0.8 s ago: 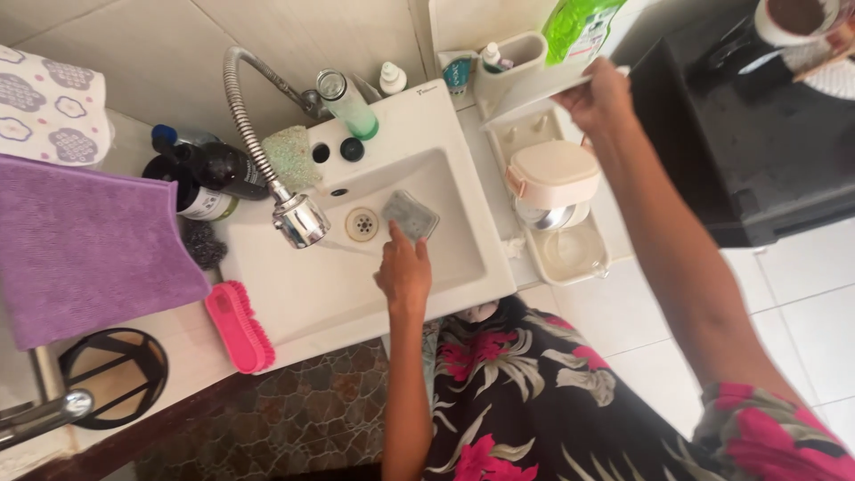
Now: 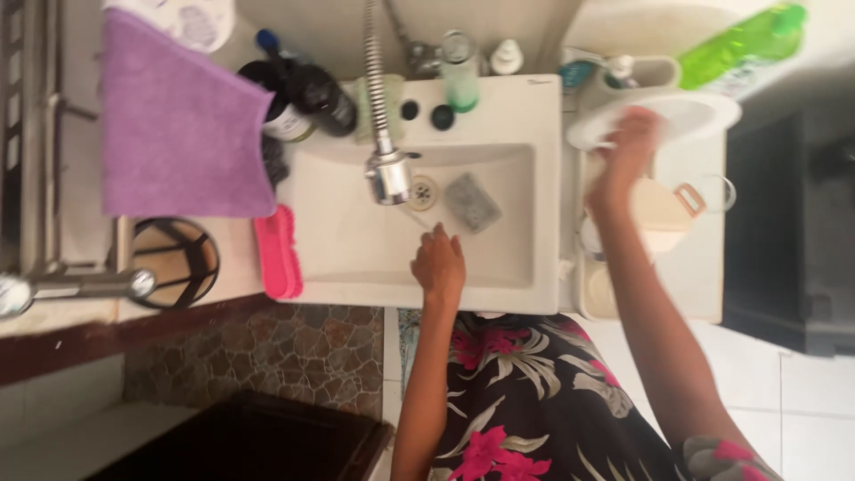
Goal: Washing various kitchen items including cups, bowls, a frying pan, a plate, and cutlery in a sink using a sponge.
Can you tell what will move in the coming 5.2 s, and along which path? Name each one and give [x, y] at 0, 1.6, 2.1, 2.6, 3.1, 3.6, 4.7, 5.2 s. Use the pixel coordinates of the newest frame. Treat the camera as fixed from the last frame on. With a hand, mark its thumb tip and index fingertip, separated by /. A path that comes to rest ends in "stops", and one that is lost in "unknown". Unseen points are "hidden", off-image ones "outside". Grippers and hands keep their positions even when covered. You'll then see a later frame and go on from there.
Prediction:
clear bottle with green base: [460, 72] [451, 74] [450, 71] [449, 52] [448, 29] [454, 61] [462, 63] [462, 63]
black bottle cap: [442, 118] [450, 39] [453, 35] [467, 21] [483, 4] [452, 52] stops
grey rectangular sponge: [472, 202] [472, 202] [472, 202] [472, 202] [472, 202] [472, 202] [487, 103] [507, 106]
left hand: [454, 237]/[435, 224] [476, 72]/[437, 53] [480, 84]/[434, 63] [457, 239]/[442, 225] [448, 240]/[433, 226] [442, 237]/[426, 223] [425, 225]/[412, 212] [385, 242]/[380, 237]
right hand: [625, 116]/[621, 112] [438, 54]/[484, 37] [455, 47]/[466, 25] unknown

